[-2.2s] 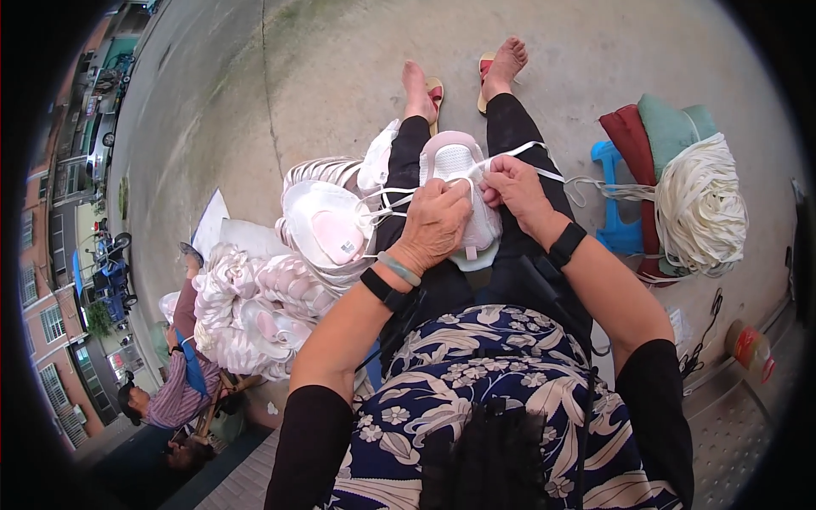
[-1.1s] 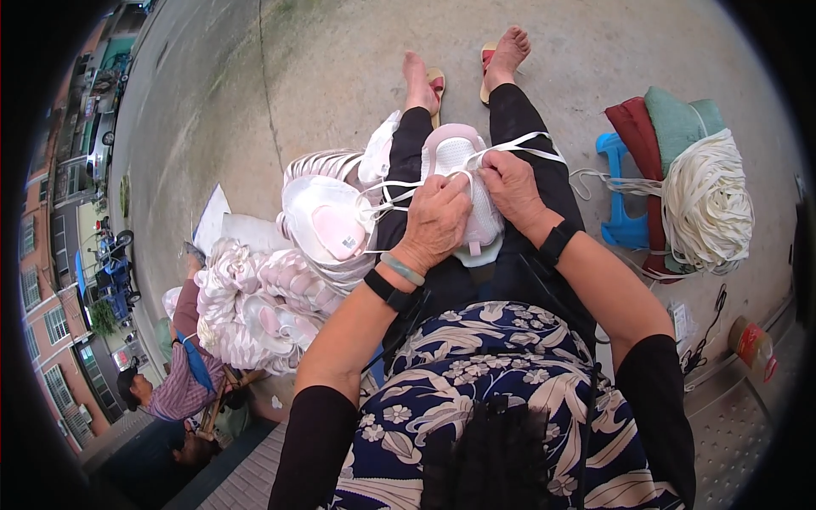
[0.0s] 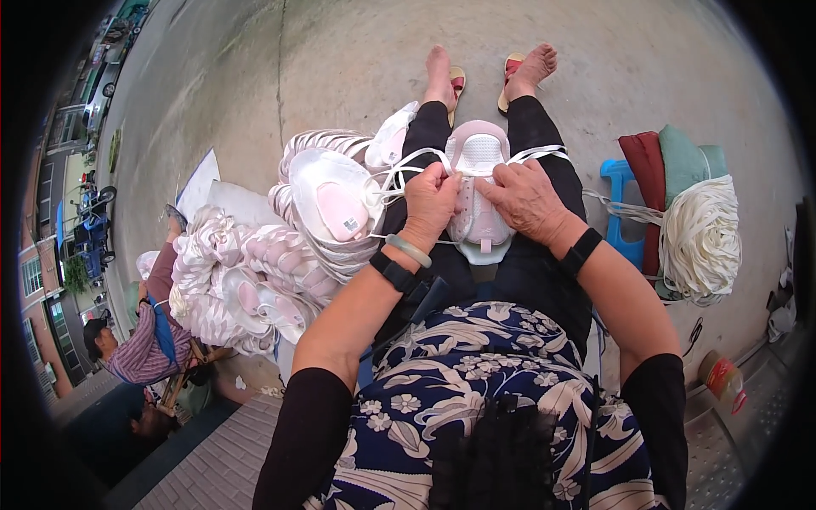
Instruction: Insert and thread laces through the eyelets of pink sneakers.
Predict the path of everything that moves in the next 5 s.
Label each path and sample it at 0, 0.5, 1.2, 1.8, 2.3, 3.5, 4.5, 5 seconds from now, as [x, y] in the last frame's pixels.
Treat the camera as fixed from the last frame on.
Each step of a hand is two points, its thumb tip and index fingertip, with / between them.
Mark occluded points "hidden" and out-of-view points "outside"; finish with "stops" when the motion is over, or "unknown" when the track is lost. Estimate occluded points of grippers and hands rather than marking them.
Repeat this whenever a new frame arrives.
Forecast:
white flat shoelace: [449, 168] [458, 163] [458, 165] [458, 166] [455, 174] [521, 195] [477, 176] [488, 191]
left hand: [460, 175]/[458, 180] [463, 170]/[458, 174] [481, 208]/[463, 158] [461, 189]/[454, 178] [446, 199]/[451, 182] [459, 186]/[457, 156] [437, 172]/[438, 165] [464, 184]/[467, 155]
right hand: [496, 196]/[483, 186] [495, 195]/[480, 179] [492, 190]/[480, 175] [475, 190]/[471, 173] [469, 187]/[468, 169] [634, 330]/[643, 337] [503, 217]/[505, 204] [578, 272]/[562, 249]

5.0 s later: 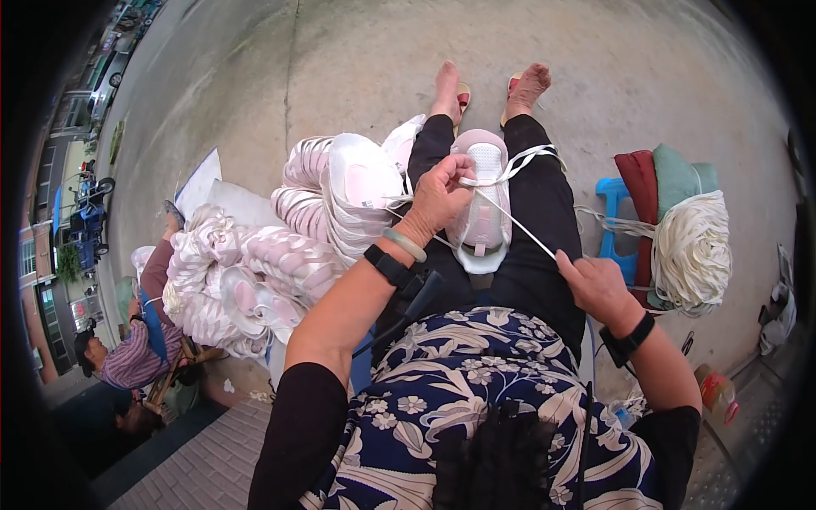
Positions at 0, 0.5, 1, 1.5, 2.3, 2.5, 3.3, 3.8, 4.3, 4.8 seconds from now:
pink and white sneaker upper: [481, 198] [480, 198] [485, 194] [494, 193] [486, 176] [479, 181] [490, 181] [481, 199] [484, 195] [485, 191]
white flat shoelace: [492, 201] [491, 204] [492, 181] [504, 182] [505, 168] [500, 172] [439, 205] [495, 191] [494, 182] [495, 181]
left hand: [469, 193]/[473, 167] [474, 226]/[457, 189] [468, 225]/[456, 188] [479, 191]/[473, 175] [428, 162]/[420, 154] [409, 165]/[390, 156] [377, 263]/[364, 266] [442, 269]/[430, 266] [466, 226]/[458, 213] [464, 221]/[456, 208]
right hand: [574, 280]/[560, 258] [568, 268]/[571, 265] [491, 218]/[506, 174] [515, 207]/[515, 178] [528, 195]/[523, 164] [522, 204]/[518, 174] [535, 206]/[530, 178] [526, 217]/[520, 190] [515, 202]/[509, 181] [511, 202]/[512, 180]

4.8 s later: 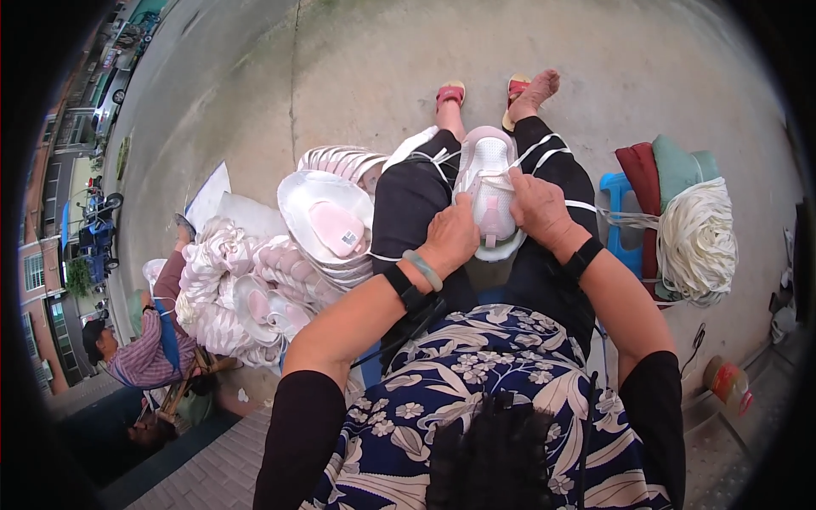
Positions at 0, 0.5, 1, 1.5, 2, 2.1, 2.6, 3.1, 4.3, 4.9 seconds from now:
white flat shoelace: [497, 181] [501, 178] [502, 180] [503, 181] [512, 177] [513, 178] [504, 180] [499, 182] [508, 181] [506, 175]
left hand: [469, 222]/[461, 210] [470, 226]/[464, 214] [468, 227]/[461, 217] [468, 226]/[464, 221] [489, 196]/[495, 184] [495, 197]/[499, 187] [490, 210]/[494, 190] [495, 220]/[498, 196] [498, 183]/[478, 138] [499, 190]/[499, 180]
right hand: [515, 201]/[514, 179] [507, 204]/[515, 175] [521, 167]/[520, 167] [523, 171]/[518, 168] [530, 182]/[527, 179] [525, 181]/[522, 178] [513, 178]/[512, 177] [504, 180]/[506, 177] [510, 193]/[520, 183] [511, 189]/[512, 188]

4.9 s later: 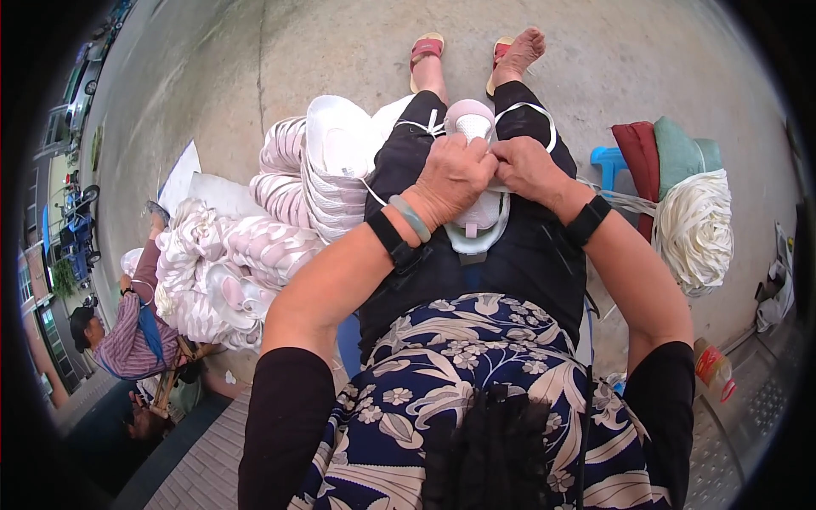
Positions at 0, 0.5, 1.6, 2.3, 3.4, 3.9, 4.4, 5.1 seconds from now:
white flat shoelace: [491, 150] [480, 157] [464, 160] [445, 174] [472, 156] stops
left hand: [483, 168]/[483, 157] [464, 178]/[454, 179] [418, 197]/[417, 177] [358, 234]/[360, 237] [292, 200]/[289, 208] [175, 253]/[176, 252] [216, 242]/[213, 245] [450, 171]/[446, 155]
right hand: [497, 166]/[498, 165] [495, 172]/[492, 150] [510, 142]/[512, 140] [495, 152]/[498, 148] [548, 184]/[547, 174] [715, 216]/[714, 208] [641, 158]/[642, 162] [498, 164]/[497, 168]

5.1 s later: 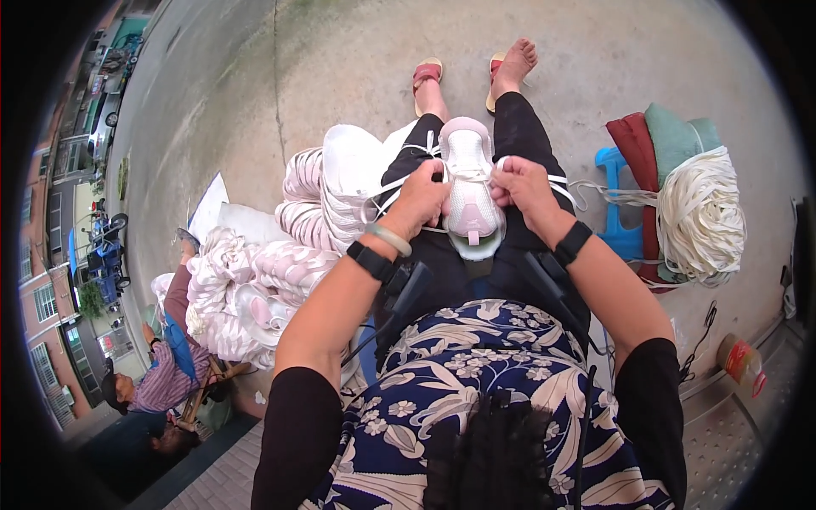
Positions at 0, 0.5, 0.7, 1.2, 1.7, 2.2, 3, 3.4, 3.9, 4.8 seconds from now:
white flat shoelace: [474, 175] [474, 175] [472, 174] [471, 174] [473, 173] [476, 172] [454, 176] [453, 179] [452, 175] [493, 198]
left hand: [449, 185]/[446, 172] [440, 188]/[442, 193] [441, 184]/[441, 189] [441, 179]/[440, 186] [442, 180]/[442, 187] [449, 181]/[440, 184] [454, 198]/[443, 192] [450, 199]/[441, 193] [446, 200]/[449, 179] [453, 197]/[447, 177]
right hand: [494, 174]/[494, 178] [498, 179]/[498, 180] [496, 173]/[496, 177] [488, 181]/[493, 182] [490, 180]/[493, 183] [497, 186]/[503, 188] [460, 191]/[461, 188] [460, 190]/[459, 183] [454, 185]/[460, 183] [593, 241]/[598, 235]

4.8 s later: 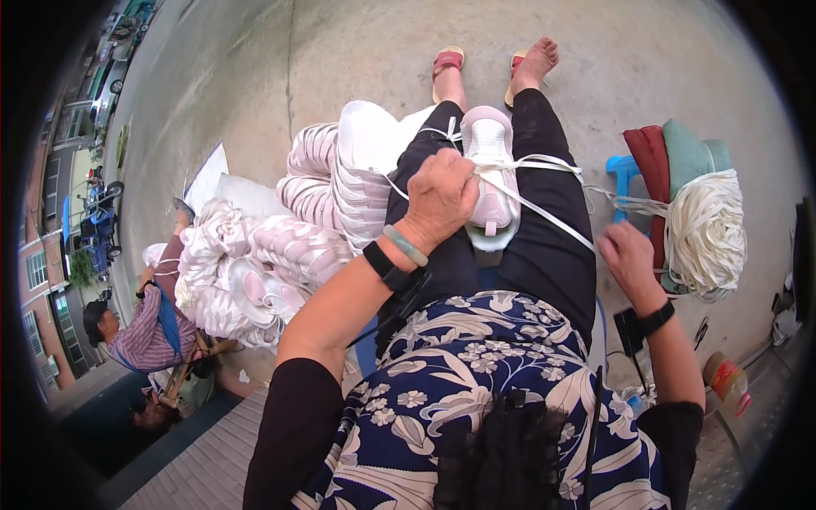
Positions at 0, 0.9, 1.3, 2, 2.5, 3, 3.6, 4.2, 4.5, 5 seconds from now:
white flat shoelace: [507, 190] [507, 171] [487, 166] [488, 164] [498, 186] [511, 166] [510, 163] stops
left hand: [473, 183]/[470, 162] [494, 162]/[489, 156] [466, 162]/[459, 161] [461, 175]/[460, 151] [465, 178]/[462, 145] [493, 179]/[498, 166] [494, 187]/[495, 168] stops
right hand: [604, 243]/[609, 238] [504, 166]/[508, 167] [506, 170]/[509, 170] [516, 184]/[518, 180] [555, 243]/[564, 248] [530, 177]/[524, 170] [527, 172]/[524, 167] [518, 166]/[515, 165] [515, 162]/[512, 165] [510, 157]/[511, 156]

